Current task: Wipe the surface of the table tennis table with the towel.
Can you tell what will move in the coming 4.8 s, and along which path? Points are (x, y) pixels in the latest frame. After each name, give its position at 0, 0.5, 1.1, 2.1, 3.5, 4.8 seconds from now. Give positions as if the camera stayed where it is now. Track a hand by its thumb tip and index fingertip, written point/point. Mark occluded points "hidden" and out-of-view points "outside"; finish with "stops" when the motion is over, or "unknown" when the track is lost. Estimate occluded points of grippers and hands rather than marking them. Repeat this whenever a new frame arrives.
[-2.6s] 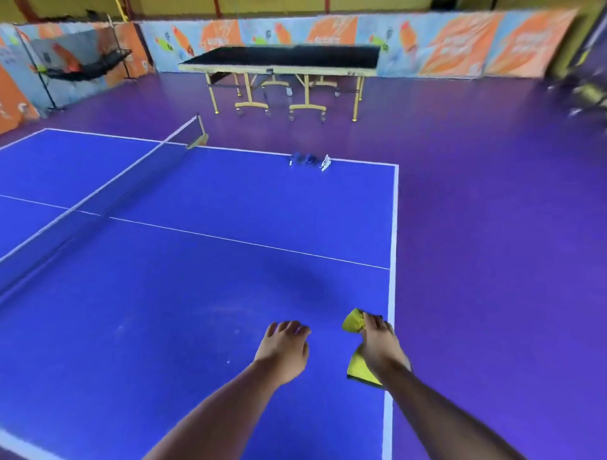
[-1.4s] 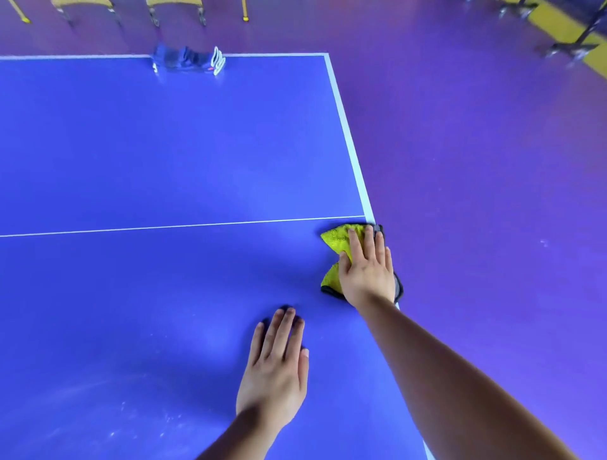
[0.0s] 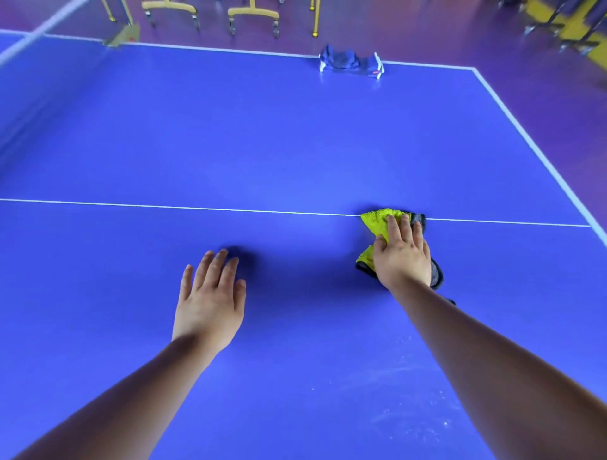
yellow and grey towel: (398, 249) (338, 249) (271, 245) outside (154, 287) (485, 302)
left hand: (237, 282)/(230, 262) (184, 285)/(185, 266) (136, 284)/(150, 266) outside (54, 335)/(67, 306) (427, 328)/(409, 303)
right hand: (383, 239)/(394, 216) (322, 238)/(336, 214) (255, 233)/(272, 211) outside (130, 282)/(150, 260) (479, 292)/(468, 268)

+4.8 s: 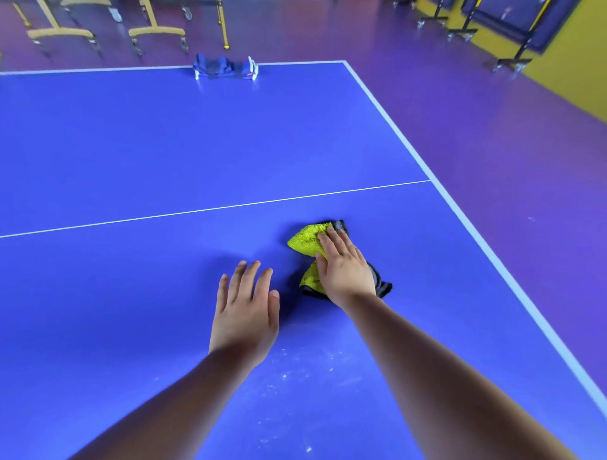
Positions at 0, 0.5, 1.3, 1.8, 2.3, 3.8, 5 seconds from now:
yellow and grey towel: (334, 261) (437, 244) (486, 274) (395, 312) (247, 344) outside outside
left hand: (269, 293)/(263, 276) (397, 276)/(382, 263) (429, 305)/(410, 288) (304, 347)/(292, 322) (83, 421)/(88, 386) outside outside
right hand: (320, 252)/(322, 235) (425, 236)/(424, 219) (476, 269)/(470, 252) (379, 310)/(378, 283) (221, 343)/(242, 304) outside outside

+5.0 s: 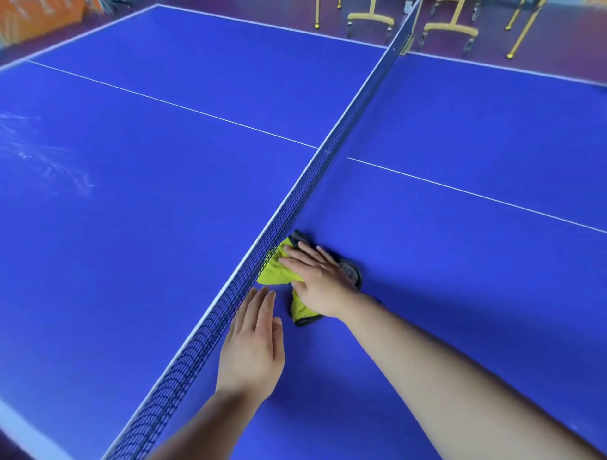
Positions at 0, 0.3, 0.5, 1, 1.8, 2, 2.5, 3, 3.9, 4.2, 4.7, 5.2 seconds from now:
yellow and grey towel: (309, 277) (310, 281) (310, 276) (302, 287) (341, 309) (392, 332) (576, 411) outside outside outside outside outside
left hand: (274, 319)/(268, 295) (266, 325)/(261, 299) (263, 322)/(261, 298) (257, 331)/(257, 305) (297, 332)/(295, 308) (355, 352)/(346, 327) (546, 429)/(505, 386) outside outside outside outside outside
right hand: (296, 280)/(281, 255) (304, 289)/(284, 262) (297, 294)/(288, 262) (282, 270)/(300, 256) (309, 316)/(315, 294) (363, 340)/(359, 315) (555, 434)/(529, 386) outside outside outside outside outside

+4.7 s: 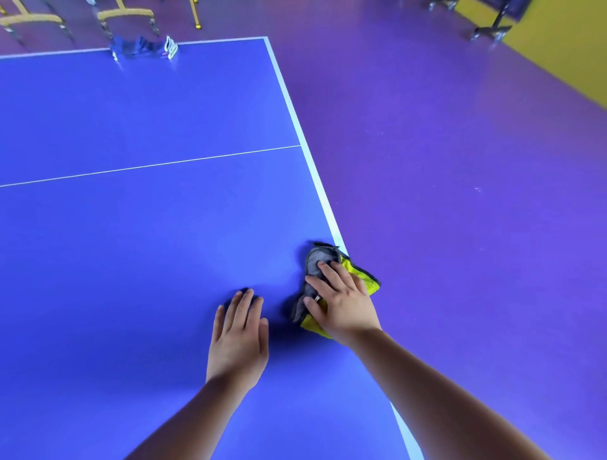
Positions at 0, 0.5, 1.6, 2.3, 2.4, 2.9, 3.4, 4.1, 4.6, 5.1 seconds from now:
yellow and grey towel: (334, 288) (340, 311) (353, 320) (292, 378) (254, 386) (49, 435) outside outside outside outside
left hand: (259, 321)/(256, 304) (248, 341)/(246, 322) (262, 341)/(262, 323) (163, 416)/(174, 386) (117, 436)/(135, 400) outside outside outside outside outside
right hand: (309, 298)/(311, 278) (329, 332)/(334, 291) (328, 311)/(342, 281) (265, 376)/(277, 343) (227, 387)/(243, 353) (10, 439)/(51, 394) outside outside outside outside

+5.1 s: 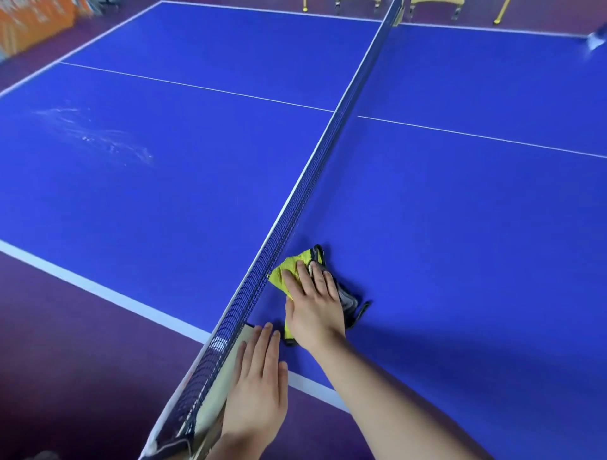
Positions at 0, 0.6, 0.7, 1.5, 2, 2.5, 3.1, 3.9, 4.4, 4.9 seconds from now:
yellow and grey towel: (311, 294) (411, 348) (453, 360) outside outside outside outside outside outside outside
left hand: (279, 363)/(273, 335) (356, 374)/(346, 344) (396, 384)/(382, 352) outside outside outside outside outside outside outside/(555, 457)
right hand: (295, 300)/(291, 276) (397, 348)/(394, 318) (437, 360)/(435, 328) outside outside outside outside outside outside outside

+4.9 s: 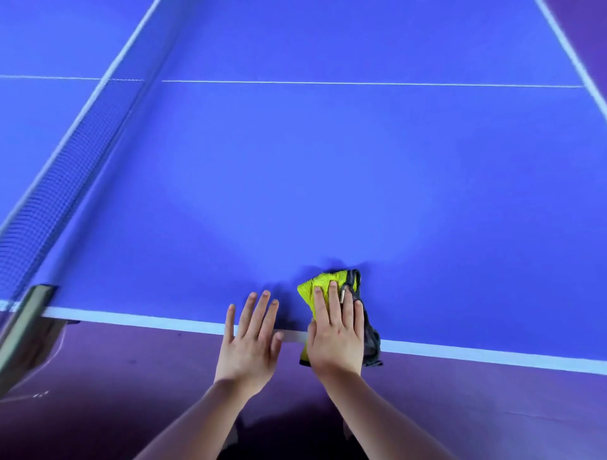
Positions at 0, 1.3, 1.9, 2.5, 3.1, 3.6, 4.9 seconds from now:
yellow and grey towel: (339, 317) (57, 310) (86, 290) (82, 277) (113, 195) (137, 130) (177, 99)
left hand: (275, 329)/(269, 307) (43, 335)/(51, 313) (102, 298)/(107, 276) (104, 270)/(110, 252) (133, 189)/(138, 177) (154, 123)/(159, 114) (195, 91)/(194, 80)
right hand: (316, 323)/(320, 293) (68, 313)/(61, 296) (172, 264)/(182, 252) (186, 225)/(193, 212) (188, 166)/(195, 157) (206, 140)/(216, 131) (207, 140)/(215, 130)

